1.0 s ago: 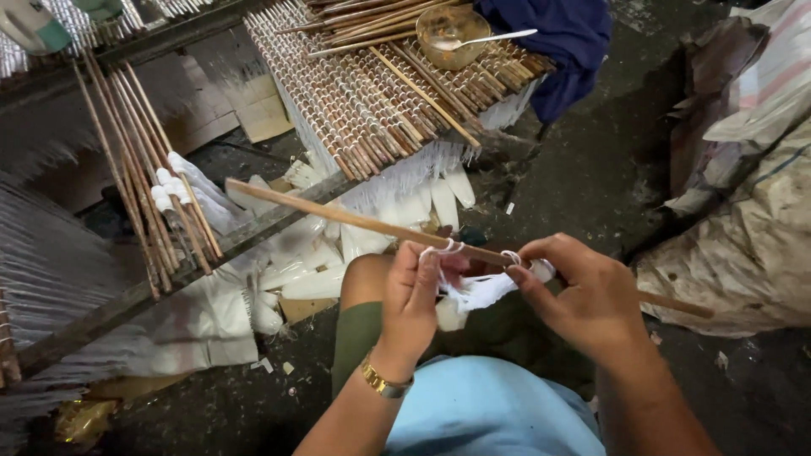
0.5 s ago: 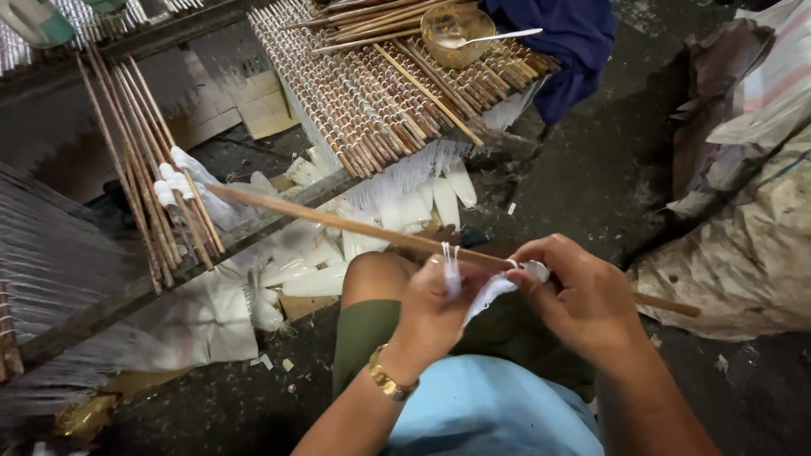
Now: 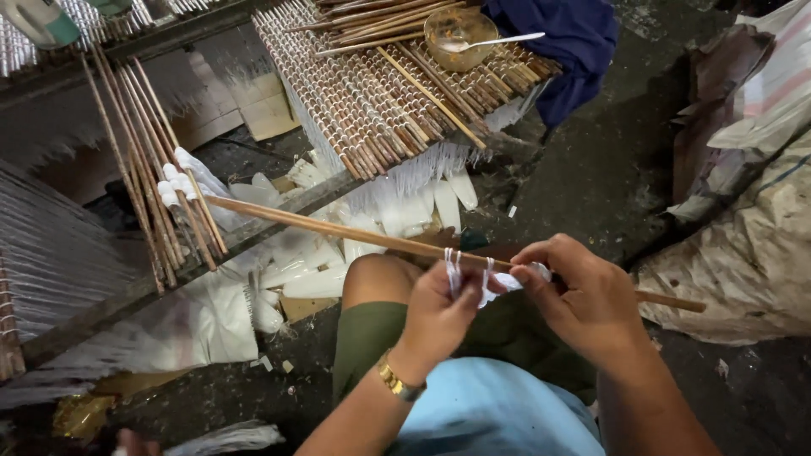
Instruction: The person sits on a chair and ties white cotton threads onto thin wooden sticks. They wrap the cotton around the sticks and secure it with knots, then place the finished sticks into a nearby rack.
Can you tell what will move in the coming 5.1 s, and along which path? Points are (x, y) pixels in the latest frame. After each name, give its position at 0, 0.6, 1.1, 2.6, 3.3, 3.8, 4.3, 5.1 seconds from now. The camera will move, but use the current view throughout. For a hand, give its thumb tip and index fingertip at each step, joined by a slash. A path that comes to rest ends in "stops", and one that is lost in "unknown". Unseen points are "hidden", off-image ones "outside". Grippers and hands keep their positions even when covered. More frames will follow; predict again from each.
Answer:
long thin wooden stick: (456, 256) (505, 254) (479, 240) hidden (527, 232) (496, 245) (506, 242) (498, 238)
bundle of white cotton threads: (502, 280) (513, 288) (501, 286) hidden (540, 269) (533, 283) (528, 289) (523, 290)
left hand: (483, 278)/(491, 276) (426, 250)/(435, 264) (434, 239)/(447, 238) (357, 236)/(377, 256) (517, 253)/(527, 250) (517, 268)/(535, 260) (472, 247)/(492, 252) (505, 263)/(507, 249)
right hand: (523, 266)/(522, 262) (530, 263)/(543, 256) (528, 259)/(534, 251) unknown

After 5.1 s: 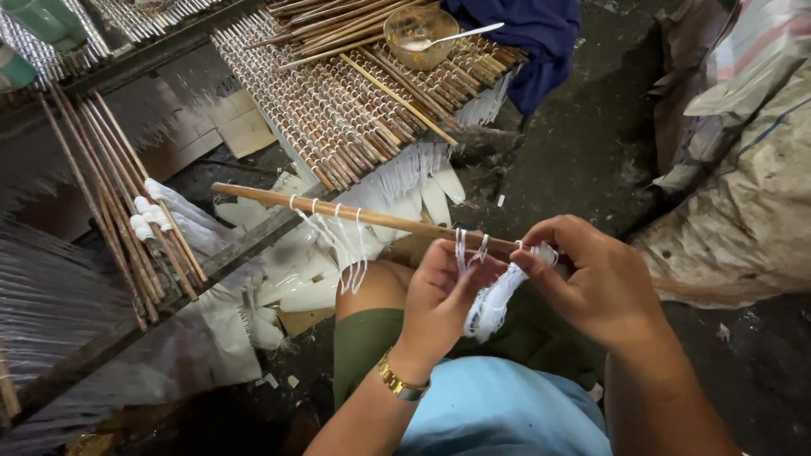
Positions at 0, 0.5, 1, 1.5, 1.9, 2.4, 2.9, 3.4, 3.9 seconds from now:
long thin wooden stick: (471, 238) (476, 238) (482, 238) (476, 243) (469, 245) (477, 243) (450, 236) (474, 222) (503, 174)
bundle of white cotton threads: (502, 289) (502, 285) (515, 282) (513, 291) (513, 293) (511, 284) (497, 291) (497, 262) (540, 241)
left hand: (480, 264)/(482, 249) (475, 261)/(488, 260) (438, 256)/(444, 247) (439, 256)/(452, 255) (453, 261)/(458, 247) (418, 253)/(431, 243) (415, 247)/(423, 265) (375, 229)/(391, 250) (421, 282)/(430, 285)
right hand: (521, 254)/(530, 249) (511, 261)/(530, 251) (527, 254)/(543, 250) (513, 256)/(554, 258) (508, 258)/(546, 259) (527, 258)/(522, 239) (524, 259)/(499, 234) (524, 239)/(525, 228) (568, 194)/(572, 182)

